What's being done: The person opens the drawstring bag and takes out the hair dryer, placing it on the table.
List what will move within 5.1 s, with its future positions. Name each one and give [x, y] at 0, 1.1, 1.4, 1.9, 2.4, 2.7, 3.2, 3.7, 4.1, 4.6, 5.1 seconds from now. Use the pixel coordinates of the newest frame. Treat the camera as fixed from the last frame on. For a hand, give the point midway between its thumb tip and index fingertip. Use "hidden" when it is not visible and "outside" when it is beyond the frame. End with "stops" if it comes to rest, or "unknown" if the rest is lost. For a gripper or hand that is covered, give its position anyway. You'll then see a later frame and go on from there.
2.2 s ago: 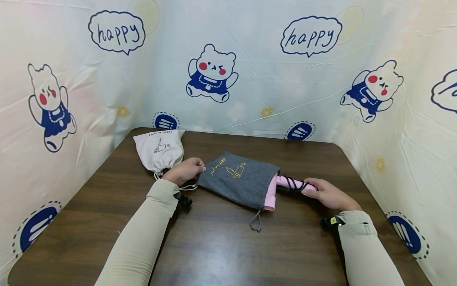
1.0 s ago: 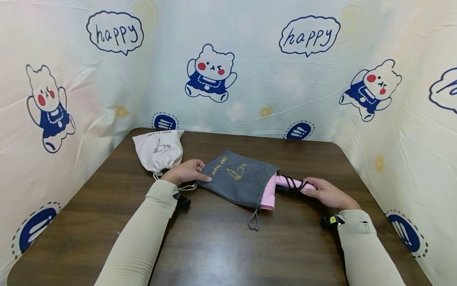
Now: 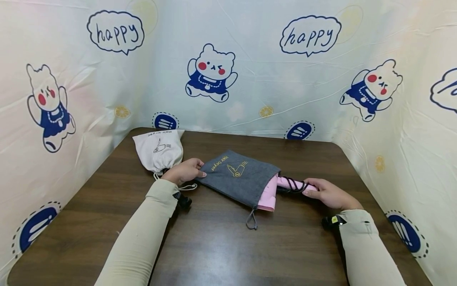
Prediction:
pink hair dryer: [283, 182] [284, 184] [285, 187] [287, 191] [294, 189] [298, 183] [307, 166] [329, 156] [339, 156] stops
right hand: [296, 191] [299, 192] [299, 193] [303, 196] [311, 196] [316, 192] [323, 183] [336, 175] [343, 176] stops

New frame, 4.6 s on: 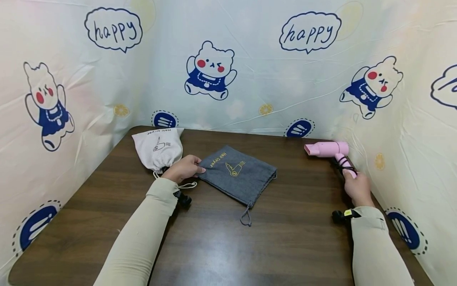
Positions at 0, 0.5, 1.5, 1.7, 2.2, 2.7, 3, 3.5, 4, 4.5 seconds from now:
gray drawstring bag: [238, 175] [238, 174] [237, 174] [238, 174] [239, 175] [239, 175] [241, 175] [246, 177] [254, 178] [264, 180]
left hand: [197, 166] [197, 166] [197, 166] [199, 166] [215, 175] [218, 184] [219, 184] [226, 187] [234, 188] [243, 187]
right hand: [342, 174] [344, 172] [344, 166] [318, 162] [247, 175] [240, 186] [241, 187] [247, 189] [255, 191] [264, 193]

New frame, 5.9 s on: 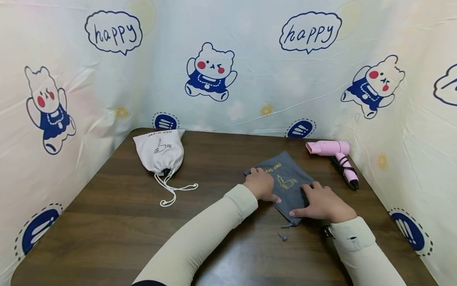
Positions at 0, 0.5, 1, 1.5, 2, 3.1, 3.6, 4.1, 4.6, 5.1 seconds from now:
gray drawstring bag: [288, 184] [298, 186] [306, 188] [311, 188] [316, 187] [320, 185] stops
left hand: [267, 192] [277, 190] [282, 194] [283, 197] [287, 197] [274, 198] [231, 198] [188, 178] [165, 169] [161, 165]
right hand: [290, 200] [301, 202] [307, 203] [311, 203] [316, 202] [312, 201] [267, 195] [238, 191] [216, 186] [189, 177]

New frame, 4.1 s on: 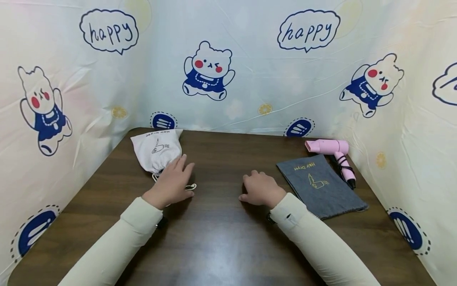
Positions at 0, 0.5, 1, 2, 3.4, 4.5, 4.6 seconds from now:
white drawstring bag: [158, 149] [158, 150] [158, 150] [161, 153] [162, 156] [170, 159] [170, 159]
left hand: [186, 178] [162, 170] [159, 166] [163, 172] [154, 162] [167, 171] [167, 171]
right hand: [236, 191] [214, 186] [187, 177] [171, 174] [163, 164] [175, 175] [175, 175]

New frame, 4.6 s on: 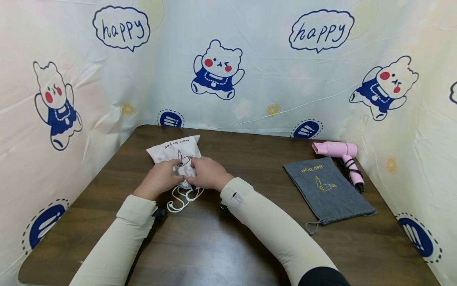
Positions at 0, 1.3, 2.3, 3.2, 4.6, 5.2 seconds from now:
white drawstring bag: [179, 157] [197, 162] [214, 164] [228, 165] [235, 169] [235, 167]
left hand: [175, 169] [193, 173] [209, 177] [223, 180] [229, 199] [228, 194]
right hand: [183, 174] [201, 181] [215, 184] [230, 187] [245, 200] [246, 193]

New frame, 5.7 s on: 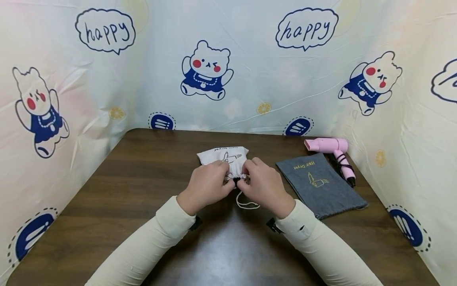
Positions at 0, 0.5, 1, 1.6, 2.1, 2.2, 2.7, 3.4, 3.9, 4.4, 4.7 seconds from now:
left hand: [220, 181] [219, 181] [216, 178] [216, 178] [215, 178] [214, 178] [214, 177] stops
right hand: [237, 179] [237, 178] [239, 178] [241, 177] [242, 177] [241, 178] [242, 177] [244, 176] [245, 176] stops

